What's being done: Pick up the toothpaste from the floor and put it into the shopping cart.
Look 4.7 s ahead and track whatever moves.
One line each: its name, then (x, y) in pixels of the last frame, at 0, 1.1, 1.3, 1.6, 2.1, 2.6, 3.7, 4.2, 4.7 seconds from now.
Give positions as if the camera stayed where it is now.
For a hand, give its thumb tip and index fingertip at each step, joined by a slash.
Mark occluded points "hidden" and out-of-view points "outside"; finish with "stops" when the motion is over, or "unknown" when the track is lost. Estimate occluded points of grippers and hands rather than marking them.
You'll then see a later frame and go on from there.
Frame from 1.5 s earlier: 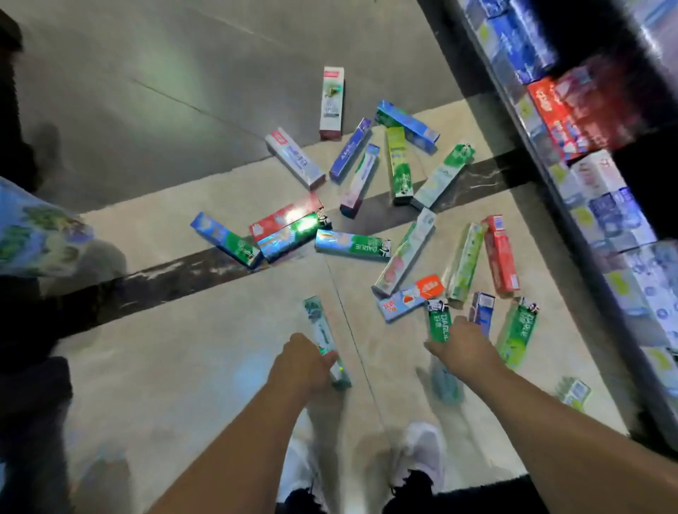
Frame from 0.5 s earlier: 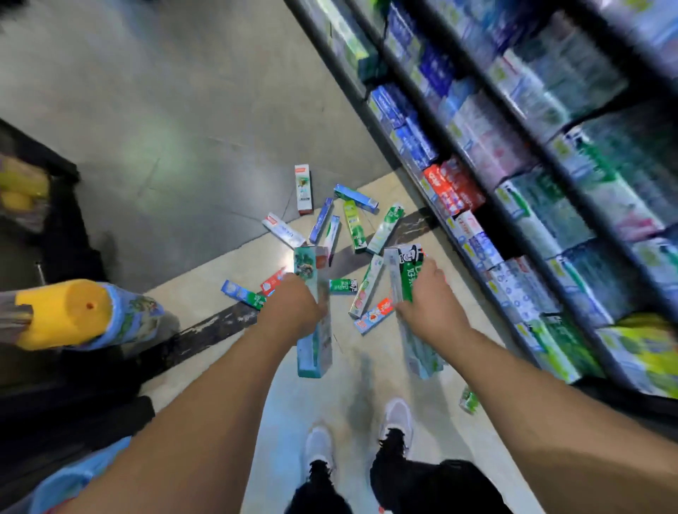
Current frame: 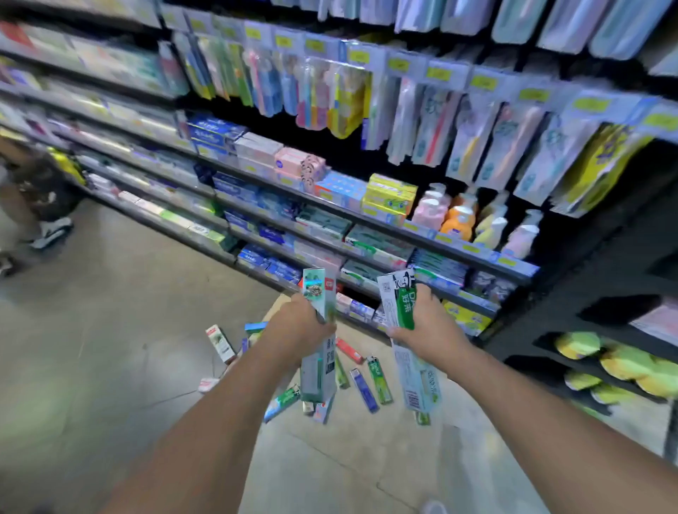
teal toothpaste box: (317, 335) outside outside outside outside outside outside hidden hidden
green and pale blue Darlie toothpaste box: (409, 341) outside outside outside outside outside outside hidden hidden
left hand: (336, 326)/(314, 318) outside outside outside outside outside outside outside outside
right hand: (384, 330)/(410, 298) outside outside outside outside outside outside outside outside

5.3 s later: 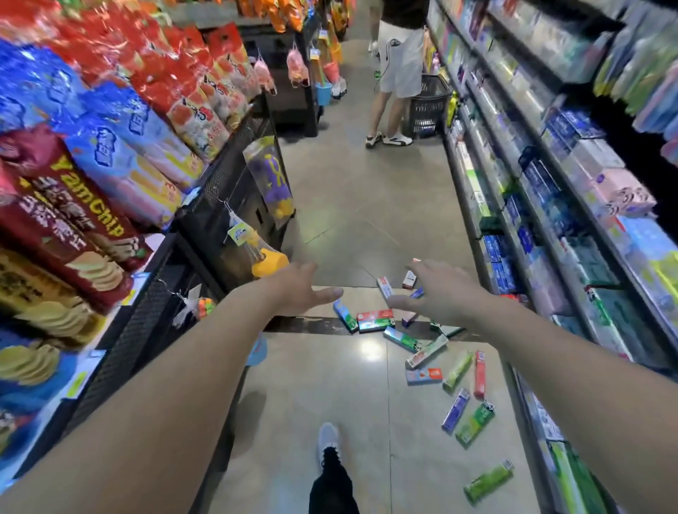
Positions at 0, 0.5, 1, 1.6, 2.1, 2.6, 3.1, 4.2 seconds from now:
blue and green Darlie toothpaste box: (345, 316) (345, 316) (345, 316) (345, 316) (344, 308) (379, 227) (478, 171) hidden
blue and green Darlie toothpaste box: (400, 338) (400, 338) (400, 338) (400, 338) (399, 329) (417, 252) (506, 222) hidden
left hand: (340, 289)/(314, 263) (334, 221)/(319, 209) (353, 238)/(344, 230) (347, 313)/(355, 300) (344, 309)/(350, 305) (382, 230)/(376, 226) (487, 183)/(477, 177) unknown
right hand: (386, 299)/(406, 261) (366, 230)/(386, 218) (384, 237)/(402, 235) (384, 325)/(395, 318) (393, 327)/(395, 322) (409, 241)/(421, 246) (505, 203)/(521, 222) unknown

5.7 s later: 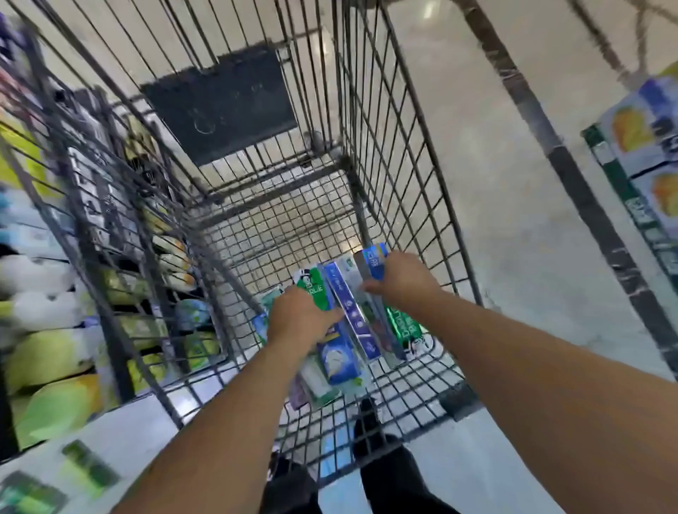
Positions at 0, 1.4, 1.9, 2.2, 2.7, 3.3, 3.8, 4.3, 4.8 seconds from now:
blue and green Darlie toothpaste box: (326, 326) (341, 319) stops
blue and green Darlie toothpaste box: (392, 299) (373, 308) stops

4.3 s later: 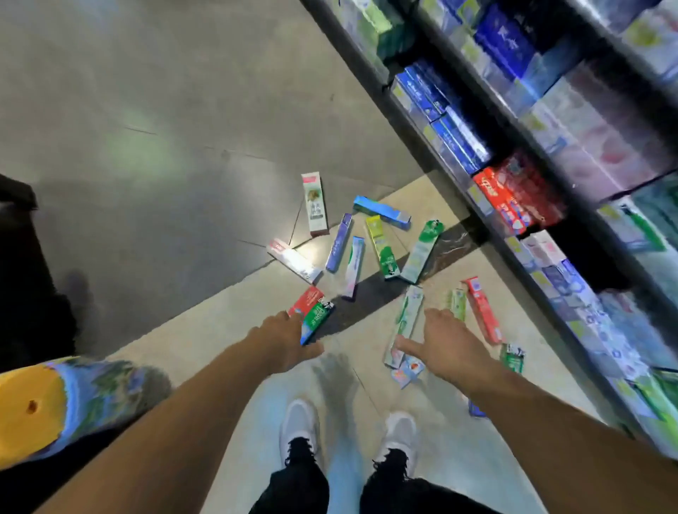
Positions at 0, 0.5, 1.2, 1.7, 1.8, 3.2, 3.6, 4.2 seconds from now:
blue and green Darlie toothpaste box: (315, 320) (318, 320) (328, 289) hidden hidden hidden hidden hidden
green, white and pink Darlie toothpaste box: (404, 325) (404, 326) (429, 304) hidden hidden hidden hidden hidden
left hand: (323, 346)/(298, 321) (322, 330)/(312, 311) (340, 295)/(322, 272) unknown
right hand: (393, 339)/(426, 324) (382, 323)/(420, 303) (415, 312)/(471, 262) unknown

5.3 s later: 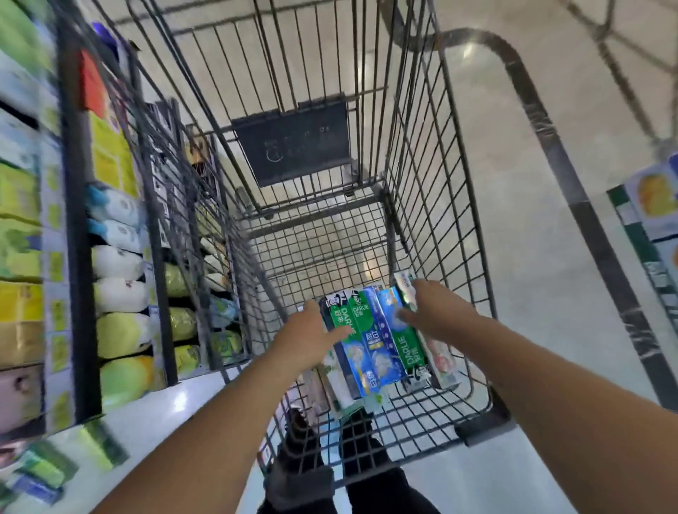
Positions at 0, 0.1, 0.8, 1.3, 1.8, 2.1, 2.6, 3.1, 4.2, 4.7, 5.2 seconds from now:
left hand: (351, 326)/(315, 301) (339, 311)/(307, 291) unknown
right hand: (397, 312)/(412, 294) (387, 296)/(408, 266) unknown

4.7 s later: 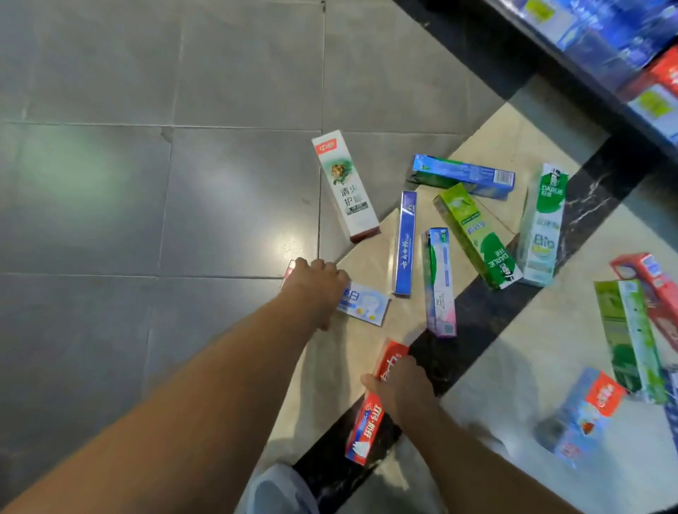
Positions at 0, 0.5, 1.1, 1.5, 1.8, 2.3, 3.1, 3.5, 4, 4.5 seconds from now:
white and pale blue Colgate toothpaste box: (339, 294) (354, 232) hidden hidden hidden hidden hidden hidden hidden hidden
red Colgate toothpaste box: (376, 402) (508, 340) hidden hidden hidden hidden hidden hidden hidden hidden
left hand: (325, 318)/(336, 272) (365, 269)/(311, 226) unknown
right hand: (360, 376)/(396, 370) (496, 304)/(550, 275) unknown

